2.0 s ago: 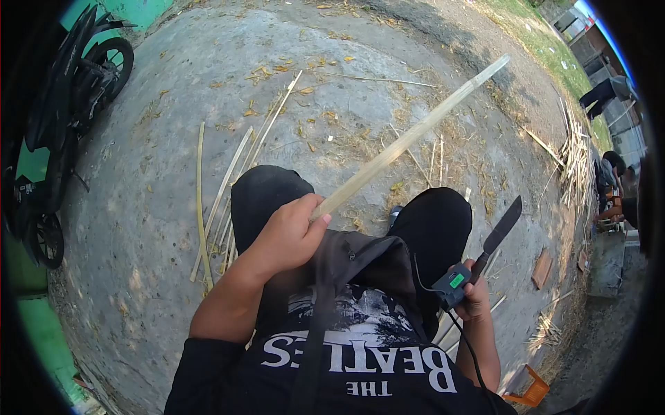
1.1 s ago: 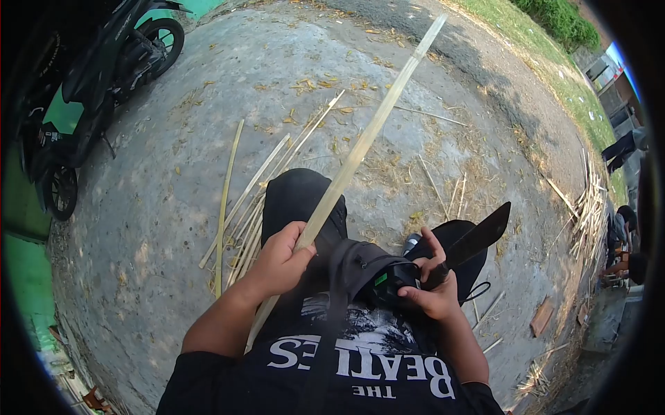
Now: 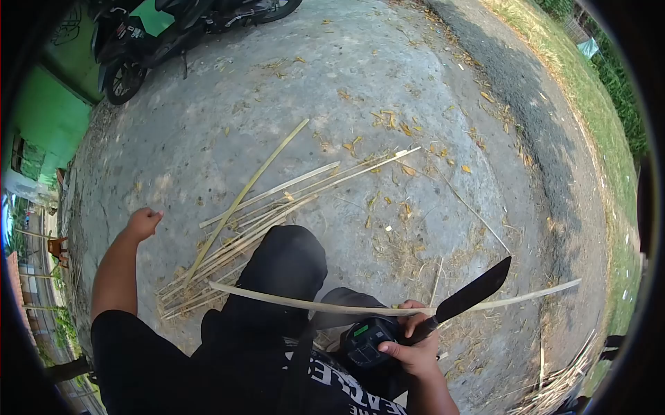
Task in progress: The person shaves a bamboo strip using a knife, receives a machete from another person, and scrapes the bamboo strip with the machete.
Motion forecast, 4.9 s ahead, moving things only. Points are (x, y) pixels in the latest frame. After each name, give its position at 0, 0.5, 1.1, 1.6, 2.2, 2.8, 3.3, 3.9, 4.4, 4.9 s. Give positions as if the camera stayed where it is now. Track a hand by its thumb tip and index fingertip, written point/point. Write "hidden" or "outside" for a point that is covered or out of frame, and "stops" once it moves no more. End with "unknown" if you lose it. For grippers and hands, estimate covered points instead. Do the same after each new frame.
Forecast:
long pale bamboo strip: (400, 312) (180, 217) (79, 238) (57, 262) (145, 414) (160, 389) (210, 373) (209, 349) outside (204, 391)
dark-bladed machete knife: (464, 299) outside hidden hidden hidden (111, 365) (188, 361) (230, 370) (191, 385) (221, 398)
orange plastic stool: hidden (237, 366) (169, 382) outside outside outside hidden hidden hidden hidden
black device with green label: (369, 340) (181, 295) (52, 207) (54, 265) outside (182, 402) (265, 386) (309, 379) hidden hidden
left hand: (161, 212)/(154, 225) (226, 407)/(210, 414) outside (435, 340)/(440, 336) (478, 276)/(482, 278) (433, 329)/(436, 331) outside (342, 403)/(334, 396) outside (239, 402)/(248, 398)
right hand: (378, 350)/(409, 332) (157, 314)/(209, 187) (35, 205)/(48, 155) (34, 253)/(35, 219) outside/(117, 411) (174, 397)/(152, 385) (267, 378)/(233, 373) (315, 376)/(271, 377) (220, 375)/(212, 359) (211, 379)/(210, 364)

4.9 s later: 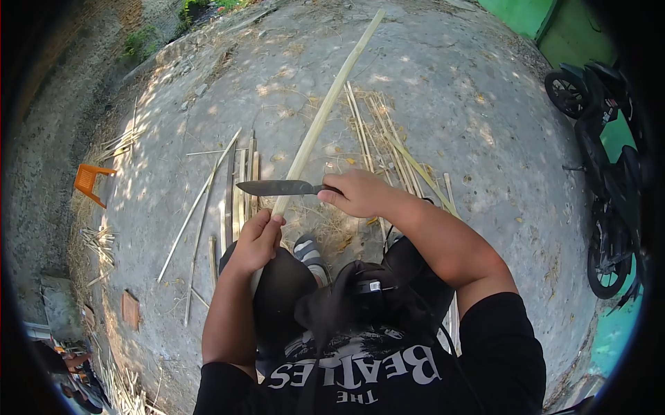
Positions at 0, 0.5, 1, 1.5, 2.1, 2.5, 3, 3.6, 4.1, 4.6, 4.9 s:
long pale bamboo strip: (298, 166) (288, 177) (274, 194) (273, 178) (276, 181) (281, 184) (282, 174) (270, 165) (265, 188) (244, 197) (245, 208)
dark-bladed machete knife: (286, 188) (297, 166) (280, 182) (275, 187) (294, 148) (298, 148) (272, 194) (268, 194) (346, 139) (395, 224) (442, 290)
left hand: (279, 215)/(283, 227) (274, 225)/(277, 235) (267, 224)/(269, 236) (264, 222)/(268, 233) (267, 253)/(266, 264) (268, 271)/(270, 278) (265, 268)/(266, 276) (264, 259)/(263, 261) (267, 260)/(261, 263) (253, 254)/(251, 258) (256, 256)/(252, 263)
right hand: (322, 191)/(337, 189) (328, 181)/(342, 182) (315, 187)/(331, 185) (306, 203)/(326, 200) (317, 181)/(336, 182) (322, 175)/(336, 171) (309, 210)/(311, 191) (302, 205)/(315, 195) (362, 187)/(372, 198) (407, 281)/(415, 274) (436, 339)/(442, 334)

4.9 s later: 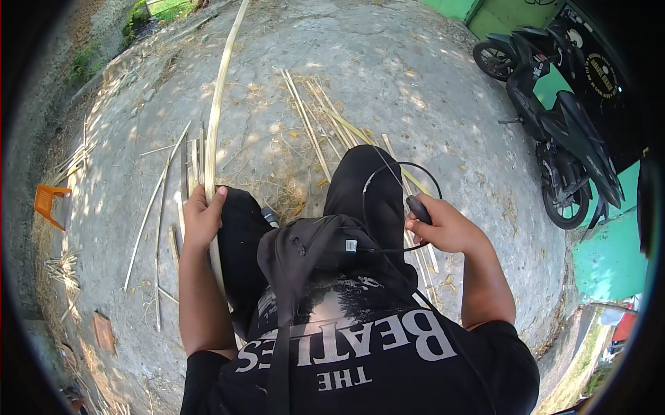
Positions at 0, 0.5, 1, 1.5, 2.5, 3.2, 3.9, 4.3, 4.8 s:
long pale bamboo strip: (212, 140) (217, 130) (255, 105) (258, 111) (244, 109) (242, 109) (252, 125) (243, 129) (244, 125)
dark-bladed machete knife: (397, 176) (425, 107) (257, 94) (241, 124) (242, 127) (259, 98) (241, 140) (242, 118) (238, 135)
left hand: (223, 185)/(219, 197) (214, 185)/(220, 198) (236, 177)/(236, 191) (245, 155)/(245, 168) (239, 164)/(241, 174) (246, 167)/(239, 176) (251, 177)/(243, 181) (250, 171)/(243, 175) (248, 167)/(243, 172)
right hand: (409, 227)/(412, 223) (425, 162)/(419, 167) (277, 115)/(282, 116) (271, 128)/(280, 127) (269, 126)/(281, 125) (276, 116)/(287, 120) (268, 137)/(278, 133) (267, 128)/(281, 126) (266, 131)/(279, 131)

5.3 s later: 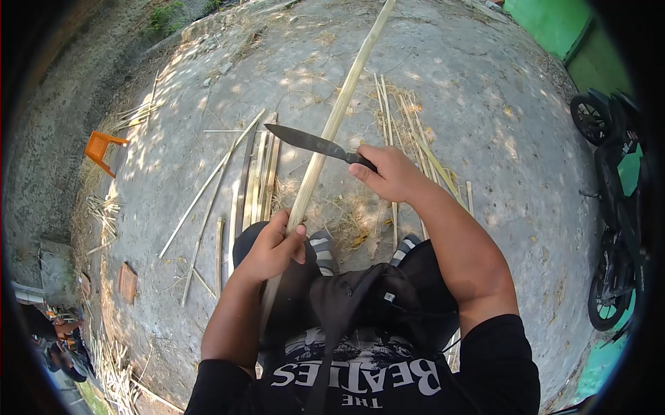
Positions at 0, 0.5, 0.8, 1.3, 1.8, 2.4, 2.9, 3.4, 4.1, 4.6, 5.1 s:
long pale bamboo strip: (314, 168) (307, 158) (304, 154) (312, 171) (307, 171) (309, 171) (311, 175) (313, 171) (337, 166) (345, 175) (351, 167)
dark-bladed machete knife: (317, 144) (318, 144) (294, 183) (294, 190) (298, 180) (305, 168) (312, 158) (303, 178) (369, 83) (383, 91) (376, 91)
left hand: (305, 223)/(306, 222) (297, 208)/(299, 216) (304, 212)/(296, 220) (316, 226)/(298, 227) (313, 229)/(294, 226) (312, 230)/(294, 226) (315, 233)/(296, 229) (316, 233)/(295, 228) (313, 270)/(290, 258) unknown
right hand: (349, 174)/(366, 171) (352, 169)/(369, 165) (334, 195)/(350, 185) (329, 200)/(349, 194) (330, 192)/(348, 193) unknown

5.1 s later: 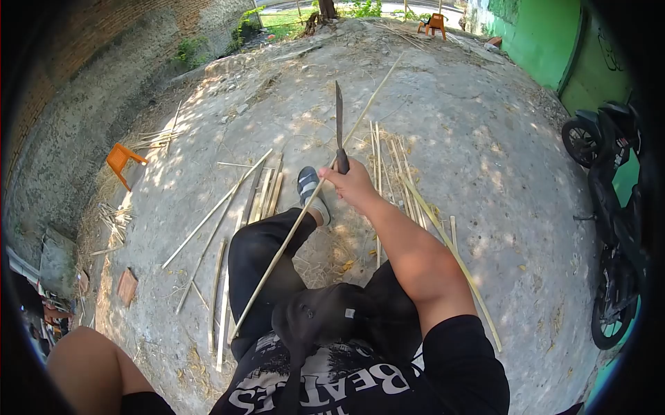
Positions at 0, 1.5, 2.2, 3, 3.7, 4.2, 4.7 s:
long pale bamboo strip: (320, 185) (305, 183) (302, 188) (308, 189) (306, 189) (305, 189) (313, 189)
dark-bladed machete knife: (340, 128) (291, 193) (295, 193) (314, 176) (310, 187) (296, 196) (302, 194)
right hand: (320, 170)/(335, 176) (327, 203)/(330, 200) (335, 200)/(335, 198) (350, 194)/(349, 192) (345, 202)/(343, 200) stops

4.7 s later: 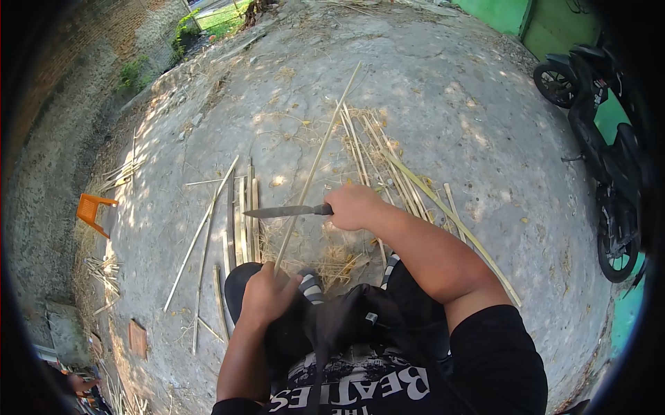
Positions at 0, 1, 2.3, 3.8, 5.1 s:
long pale bamboo strip: (300, 202) (297, 196) (301, 209) (277, 202) (280, 200)
dark-bladed machete knife: (289, 211) (288, 211) (303, 181) (275, 200) (284, 179)
right hand: (338, 214)/(337, 210) (342, 212)/(339, 210) (347, 197)/(344, 195) (304, 208)/(318, 206) (311, 192)/(330, 196)

